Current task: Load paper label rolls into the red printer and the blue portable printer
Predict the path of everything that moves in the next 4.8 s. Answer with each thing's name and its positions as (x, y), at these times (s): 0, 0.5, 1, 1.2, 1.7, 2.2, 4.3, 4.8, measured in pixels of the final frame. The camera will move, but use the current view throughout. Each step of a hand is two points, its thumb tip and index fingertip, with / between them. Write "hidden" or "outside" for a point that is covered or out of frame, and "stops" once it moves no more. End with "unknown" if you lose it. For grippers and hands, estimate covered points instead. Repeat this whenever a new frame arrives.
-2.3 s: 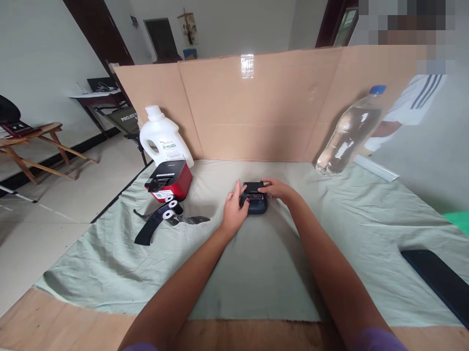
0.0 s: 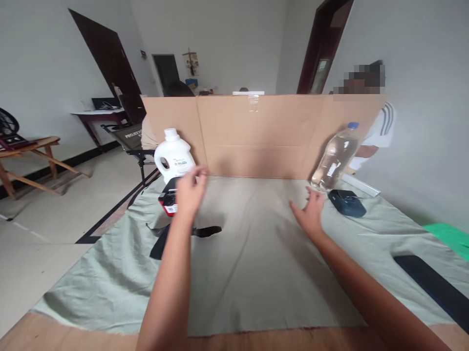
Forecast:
red printer with black lid: (170, 198) (203, 190) (240, 181) (267, 197) (259, 203) (260, 203) (267, 196) (267, 198)

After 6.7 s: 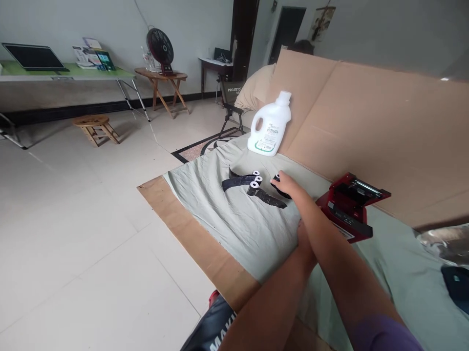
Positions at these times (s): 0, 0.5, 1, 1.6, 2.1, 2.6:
red printer with black lid: hidden (346, 215) (354, 213) (370, 224) (369, 222) (361, 219)
black paper roll with white core: (253, 188) (255, 188) (327, 180) (344, 208) (347, 211) (353, 216)
right hand: (270, 180)/(276, 179) (256, 190)/(252, 187) (336, 178)/(333, 180) (352, 210)/(355, 207) (345, 215)/(342, 208) (393, 197)/(390, 195)

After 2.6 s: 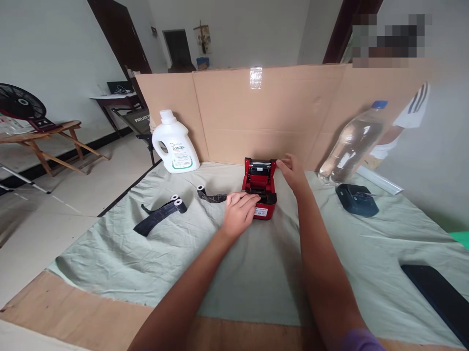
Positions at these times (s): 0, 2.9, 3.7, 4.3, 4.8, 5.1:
blue portable printer: (357, 200) hidden (353, 197) (258, 203) (259, 207) (258, 209)
red printer with black lid: (259, 193) (177, 175) stops
left hand: (252, 205)/(261, 199) (162, 169)/(166, 167) (280, 288)/(292, 264) (282, 293)/(289, 272) (243, 213)/(250, 201) (243, 215)/(249, 200)
right hand: (277, 162)/(279, 159) (177, 183)/(181, 169) (343, 202)/(367, 199) (247, 211)/(264, 203) (252, 224)/(269, 198) (252, 225)/(267, 205)

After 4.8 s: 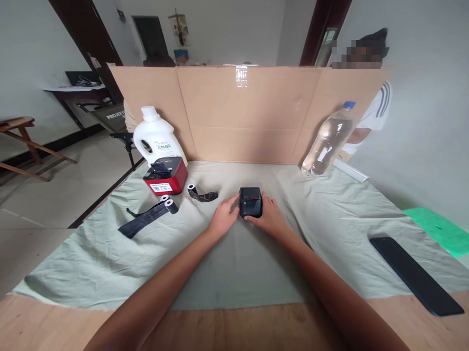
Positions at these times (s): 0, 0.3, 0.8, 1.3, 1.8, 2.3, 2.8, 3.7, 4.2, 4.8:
black paper roll with white core: (165, 199) (165, 199) (165, 199) (165, 199) (165, 199) (165, 199) (165, 199) (167, 199) (171, 184) (259, 191)
black paper roll with white core: hidden hidden hidden hidden hidden (251, 191) (185, 203) (186, 207) stops
left hand: (237, 208)/(243, 197) (236, 210)/(241, 195) (237, 212)/(241, 196) (248, 210)/(242, 195) stops
right hand: (246, 218)/(260, 193) (246, 219)/(259, 199) (245, 219)/(257, 201) (265, 198)/(257, 186) (255, 192)/(252, 193) (256, 192)/(255, 188) (187, 204)/(183, 200) (152, 199)/(167, 198) (167, 186)/(166, 187) (257, 197)/(254, 186)

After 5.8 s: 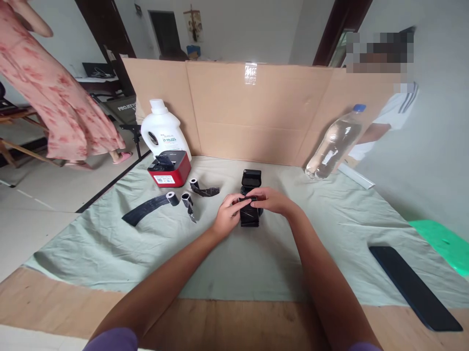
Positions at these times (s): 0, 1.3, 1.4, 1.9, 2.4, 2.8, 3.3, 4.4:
blue portable printer: (251, 191) (251, 197) (252, 197) (251, 198) (252, 203) stops
left hand: (239, 206)/(252, 201) (244, 207)/(253, 203) (243, 206)/(252, 203) (244, 212)/(252, 211) (242, 216)/(251, 216) (244, 218)/(252, 218) (243, 218)/(252, 217) (245, 212)/(246, 191)
right hand: (251, 205)/(246, 199) (255, 191)/(258, 186) (256, 189)/(259, 185) (257, 180)/(256, 175) (255, 189)/(252, 184) (254, 192)/(251, 185) stops

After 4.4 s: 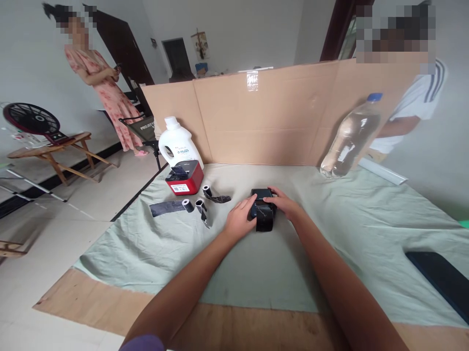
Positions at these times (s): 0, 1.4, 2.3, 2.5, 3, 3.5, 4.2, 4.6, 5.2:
blue portable printer: (262, 207) (262, 208) (346, 195) (352, 195) (354, 192) stops
red printer with black lid: (185, 178) (185, 178) (185, 178) (185, 178) (185, 178) (185, 178) (226, 165) (275, 202) (274, 207)
left hand: (257, 216)/(257, 194) (259, 222)/(254, 194) (357, 208)/(343, 187) (358, 206)/(344, 186) (258, 201)/(256, 186) (174, 173)/(176, 173) (208, 173)/(209, 159) (259, 209)/(257, 189) (222, 188)/(226, 178)
right hand: (264, 198)/(265, 187) (276, 209)/(265, 193) (364, 208)/(361, 185) (368, 207)/(365, 186) (362, 194)/(358, 173) (185, 193)/(194, 176) (219, 184)/(236, 151) (271, 220)/(290, 194) (273, 220)/(290, 198)

